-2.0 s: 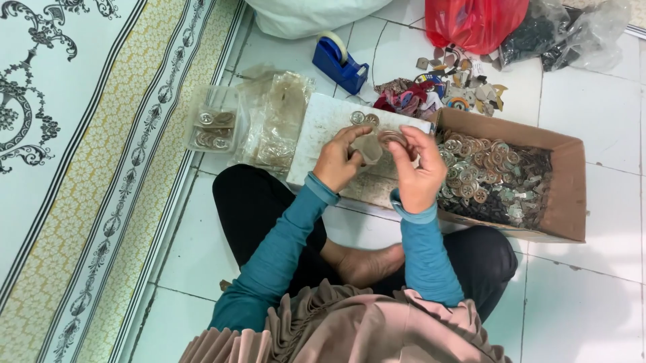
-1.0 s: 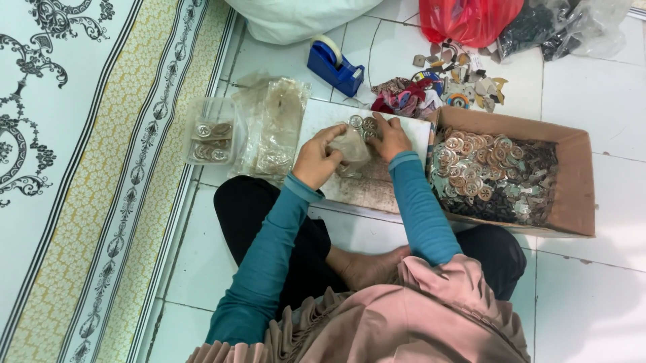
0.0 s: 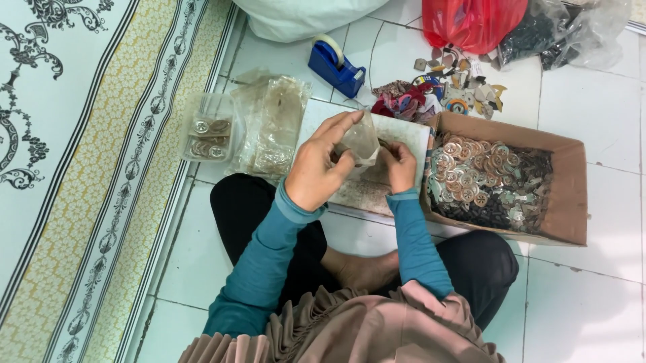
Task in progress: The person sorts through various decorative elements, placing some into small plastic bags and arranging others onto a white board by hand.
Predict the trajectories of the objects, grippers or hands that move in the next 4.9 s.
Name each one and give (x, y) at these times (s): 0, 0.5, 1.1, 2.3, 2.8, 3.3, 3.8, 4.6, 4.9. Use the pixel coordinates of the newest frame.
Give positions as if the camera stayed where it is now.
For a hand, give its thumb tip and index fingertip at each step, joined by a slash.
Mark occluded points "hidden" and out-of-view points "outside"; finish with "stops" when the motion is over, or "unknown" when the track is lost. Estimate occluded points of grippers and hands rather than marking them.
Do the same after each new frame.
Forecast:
clear plastic bag: (359, 143) (349, 146) (342, 143) (344, 141) (356, 156) (356, 154) (358, 153) (386, 163) (372, 156)
round shell button: (386, 147) (348, 143) hidden hidden hidden hidden hidden hidden hidden
round shell button: (355, 126) (355, 126) hidden hidden (377, 143) hidden hidden hidden hidden
left hand: (346, 150)/(357, 110) (344, 152)/(349, 118) (332, 158)/(337, 115) (340, 151)/(342, 115) (349, 158)/(353, 132) (350, 154)/(355, 124) (322, 142)/(326, 120) (366, 217)/(368, 191) (367, 220)/(368, 204)
right hand: (379, 147)/(382, 146) (354, 146)/(363, 141) (370, 122)/(370, 115) (364, 138)/(367, 126) (380, 144)/(386, 139) (357, 155)/(355, 146) (369, 151)/(363, 146) (406, 163)/(406, 157) (419, 138)/(447, 111)

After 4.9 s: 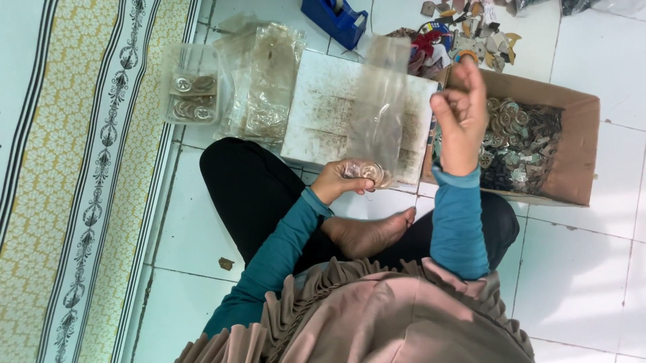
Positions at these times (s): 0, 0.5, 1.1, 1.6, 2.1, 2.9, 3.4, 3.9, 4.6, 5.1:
clear plastic bag: (378, 116) (343, 116) (420, 113) (393, 116) (360, 122) (349, 133) (392, 138) (399, 114) (364, 136) (370, 140)
left hand: (372, 186)/(372, 169) (366, 167)/(367, 160) (373, 178)/(373, 156) (375, 179)/(374, 164) (375, 182)/(372, 172) (370, 163)/(366, 168) (379, 173)/(368, 179) (364, 116)/(368, 116) (363, 123)/(371, 108) (363, 144)/(372, 137)
right hand: (436, 94)/(471, 60) (372, 164)/(372, 151) (391, 165)/(392, 157) (391, 162)/(394, 165) (390, 173)/(393, 155) (395, 165)/(392, 157) (388, 163)/(387, 162) (413, 114)/(413, 109) (373, 121)/(374, 105) (378, 145)/(375, 132)

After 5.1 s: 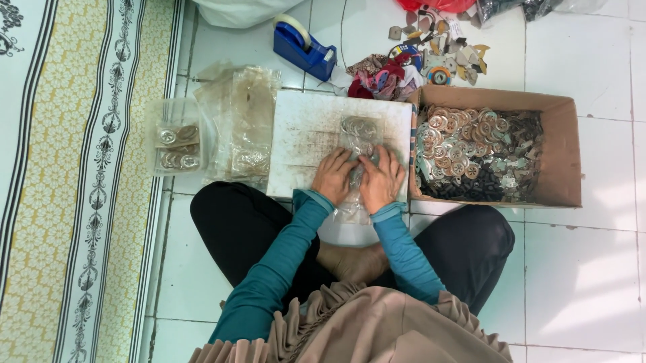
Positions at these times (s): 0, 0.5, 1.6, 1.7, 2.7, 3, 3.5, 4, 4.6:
clear plastic bag: (356, 166) (358, 168) (364, 174) (364, 174) (365, 173) (364, 174) (364, 162) (365, 159) (366, 154)
left hand: (350, 171)/(358, 163) (345, 160)/(337, 145) (352, 158)/(342, 145) (358, 159)/(352, 145) (347, 209)/(362, 188) (352, 205)/(362, 192) (353, 192)/(354, 183) (343, 168)/(340, 160) (373, 190)/(369, 160)
right hand: (365, 170)/(360, 158) (368, 167)/(380, 154) (385, 172)/(391, 155) (377, 169)/(382, 153) (384, 217)/(375, 189) (386, 221)/(375, 189) (385, 189)/(384, 186) (384, 169)/(388, 155) (380, 168)/(379, 162)

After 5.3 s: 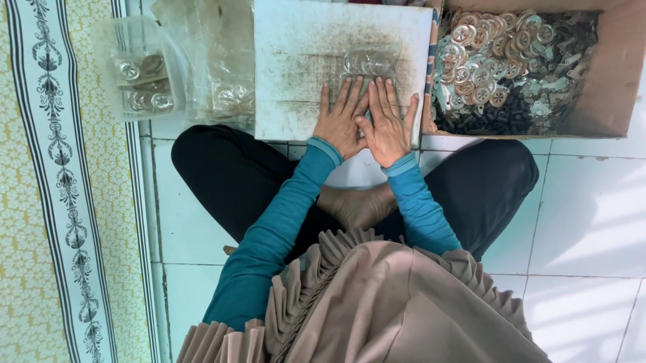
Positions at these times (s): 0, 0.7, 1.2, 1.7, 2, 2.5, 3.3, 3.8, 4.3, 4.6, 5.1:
left hand: (377, 132)/(372, 89) (381, 137)/(374, 91) (364, 139)/(356, 94) (377, 151)/(373, 107) (365, 140)/(371, 107) (363, 133)/(366, 113) (353, 112)/(354, 107) (358, 101)/(358, 98) (358, 92)/(356, 90) (358, 90)/(354, 88) (348, 96)/(355, 87)
right hand: (356, 116)/(372, 82) (365, 122)/(377, 90) (364, 125)/(377, 92) (366, 123)/(377, 91) (363, 137)/(370, 113) (371, 127)/(371, 117) (389, 108)/(389, 95) (394, 106)/(397, 92) (393, 98)/(390, 87) (393, 96)/(387, 93) (389, 99)/(385, 91)

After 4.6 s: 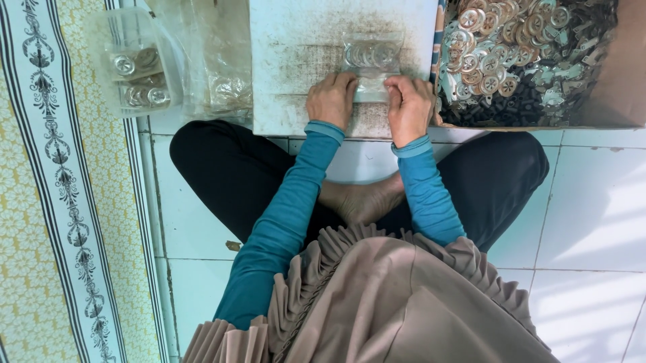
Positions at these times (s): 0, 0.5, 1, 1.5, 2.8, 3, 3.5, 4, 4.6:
clear plastic bag: (371, 70) (370, 71) (371, 69) (373, 66) (371, 56) (369, 54) (366, 55) (364, 53) (356, 53)
left hand: (356, 80)/(353, 78) (346, 87)/(353, 77) (363, 103)/(355, 80) (352, 95)/(355, 81) (345, 50)/(339, 42) (346, 70)/(346, 49) (382, 90)/(372, 51) (383, 94)/(374, 53) (380, 89)/(373, 48)
right hand: (393, 86)/(386, 83) (389, 88)/(384, 80) (382, 105)/(386, 78) (390, 93)/(388, 76) (392, 52)/(403, 59) (391, 52)/(403, 59) (386, 55)/(399, 59) (387, 56)/(398, 61) outside

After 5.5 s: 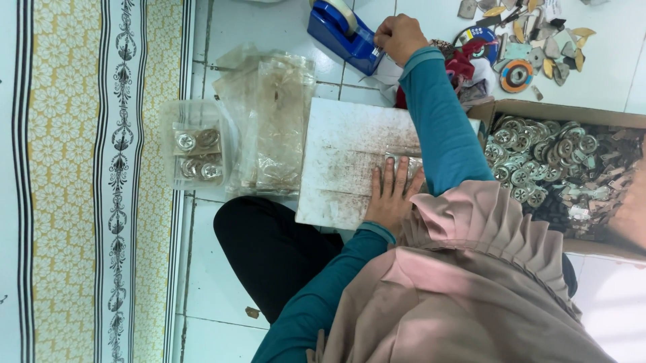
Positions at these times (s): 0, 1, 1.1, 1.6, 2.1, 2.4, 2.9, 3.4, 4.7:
piece of clear tape: (371, 38) (379, 44) (380, 43) (391, 54) (404, 68) (422, 136) (417, 158) (414, 154) hidden
left hand: (419, 189)/(422, 168) (429, 197)/(422, 166) (428, 197)/(421, 167) (426, 196)/(417, 172) (429, 196)/(426, 165) (428, 195)/(431, 168) (429, 199)/(428, 171) (425, 202)/(425, 170) (419, 203)/(428, 171)
right hand: (376, 37)/(376, 38) (386, 46)/(388, 48) (386, 45)/(389, 47) (397, 68)/(402, 66) (408, 67)/(405, 68) (426, 136)/(423, 131) (424, 161)/(420, 156) (417, 158)/(420, 155) (426, 139)/(440, 140)

